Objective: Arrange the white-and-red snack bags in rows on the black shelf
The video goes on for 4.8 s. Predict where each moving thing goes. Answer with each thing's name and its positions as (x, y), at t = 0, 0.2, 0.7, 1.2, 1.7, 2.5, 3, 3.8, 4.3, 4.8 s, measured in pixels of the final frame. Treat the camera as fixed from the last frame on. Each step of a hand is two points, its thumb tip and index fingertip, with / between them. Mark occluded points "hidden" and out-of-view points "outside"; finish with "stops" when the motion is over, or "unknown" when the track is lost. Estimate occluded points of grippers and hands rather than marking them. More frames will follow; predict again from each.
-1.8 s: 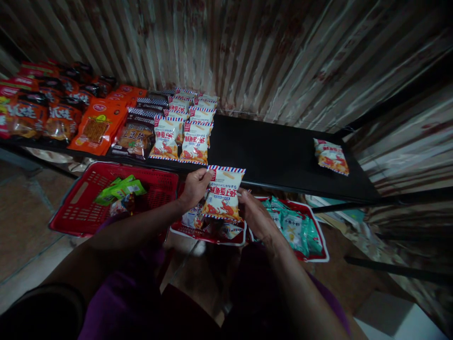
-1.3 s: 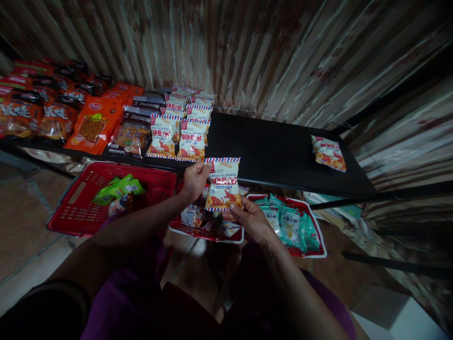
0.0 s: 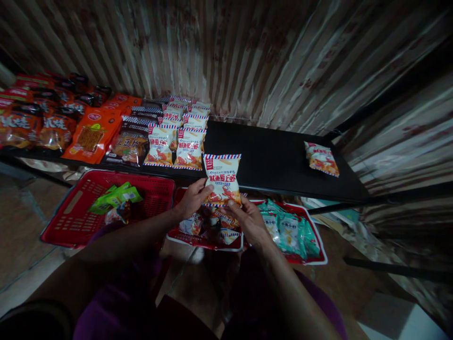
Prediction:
white-and-red snack bag: (222, 180) (222, 180) (228, 180) (224, 182) (228, 203) (228, 216) (229, 216) (222, 181) (228, 180) (235, 180)
left hand: (217, 187)/(218, 183) (217, 187)/(218, 184) (218, 188)/(213, 177) (223, 197)/(223, 183) (224, 217)/(227, 200) (223, 225)/(227, 211) (223, 223)/(227, 216) (218, 189)/(221, 182) (210, 186)/(217, 177) (216, 193)/(221, 178)
right hand: (229, 201)/(227, 193) (231, 199)/(227, 191) (231, 202)/(238, 188) (219, 213)/(222, 192) (250, 187)/(246, 187) (239, 194)/(239, 193) (245, 188)/(243, 191) (232, 197)/(231, 185) (231, 200)/(236, 181) (235, 196)/(233, 186)

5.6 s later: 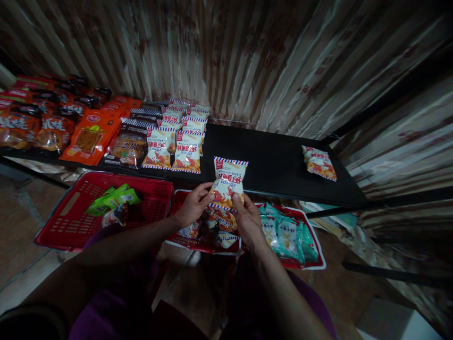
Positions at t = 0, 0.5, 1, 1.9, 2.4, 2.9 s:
white-and-red snack bag: (229, 184) (226, 179) (230, 166) (227, 128) (224, 123) (221, 122)
left hand: (217, 197)/(215, 186) (215, 191)/(213, 182) (216, 178)/(217, 169) (218, 143)/(217, 134) (219, 135)/(217, 129) (219, 133)/(216, 126)
right hand: (235, 194)/(230, 191) (232, 195)/(232, 188) (235, 181)/(234, 176) (229, 141)/(230, 141) unknown

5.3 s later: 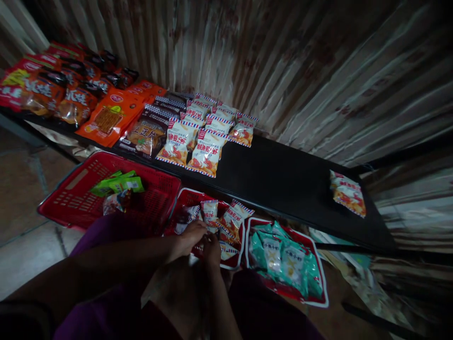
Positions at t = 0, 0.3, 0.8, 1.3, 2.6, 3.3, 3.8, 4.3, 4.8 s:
white-and-red snack bag: (210, 213) (209, 211) (209, 209) (221, 231) (216, 234) (217, 233) (210, 223) (207, 224) (209, 228)
left hand: (207, 234)/(208, 229) (204, 236)/(207, 232) (203, 217)/(201, 213) (213, 211)/(216, 211) (214, 232)/(213, 221) (212, 221)/(211, 222) (204, 209)/(203, 212) (202, 208)/(202, 212) (207, 214)/(205, 215)
right hand: (208, 237)/(207, 232) (215, 211)/(217, 206) unknown

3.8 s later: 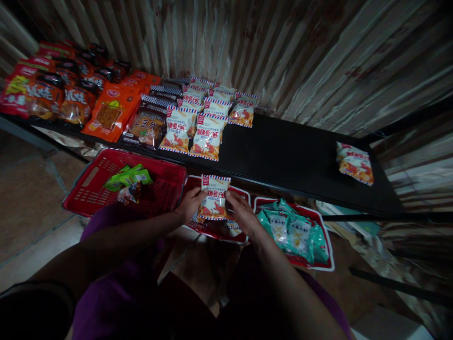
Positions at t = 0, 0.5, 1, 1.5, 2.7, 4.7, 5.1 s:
white-and-red snack bag: (214, 197) (212, 199) (214, 203) (213, 203) (214, 205) (206, 202) (205, 209)
left hand: (210, 191)/(210, 194) (208, 190)/(208, 194) (213, 194)/(212, 196) (209, 197)/(205, 189) (202, 187)/(203, 190) (196, 185)/(195, 186) unknown
right hand: (227, 193)/(224, 192) (219, 208)/(219, 200) (217, 212)/(218, 203) (216, 215)/(218, 203) (224, 213)/(221, 206) (216, 214)/(220, 213) (217, 218)/(219, 212)

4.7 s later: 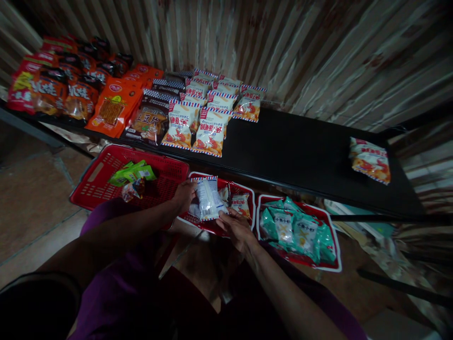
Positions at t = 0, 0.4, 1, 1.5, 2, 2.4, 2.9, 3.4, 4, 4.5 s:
white-and-red snack bag: (207, 198) (208, 205) (208, 206) (202, 208) (205, 211) (214, 207) (219, 204) (219, 204) (226, 195) (248, 156)
right hand: (219, 211)/(223, 210) (220, 215)/(222, 209) (225, 211)/(226, 201) (220, 221)/(205, 205) (206, 231)/(210, 201) (215, 216)/(219, 199) (224, 212)/(222, 197) (223, 207)/(221, 199) (226, 201)/(228, 189) (253, 164)/(255, 158)

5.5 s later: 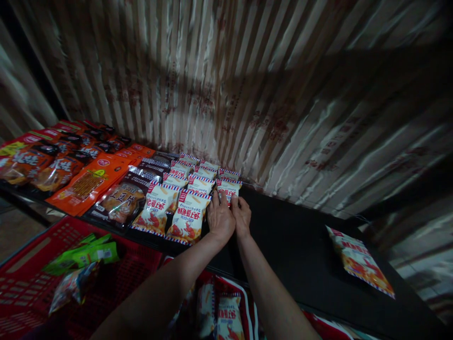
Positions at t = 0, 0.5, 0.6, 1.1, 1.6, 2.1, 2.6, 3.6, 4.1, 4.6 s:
white-and-red snack bag: (206, 308) (206, 308) (206, 308) (206, 308) (206, 308) (206, 308) (204, 303) (201, 295) (189, 304) (188, 302)
right hand: (234, 197)/(230, 198) (233, 198)/(233, 197) (233, 198)/(233, 197) (233, 199)/(233, 198) (233, 199)/(234, 197) (231, 198)/(232, 196) (237, 249)/(230, 237) (203, 309)/(202, 296) (180, 335)/(177, 312) (200, 314)/(197, 295)

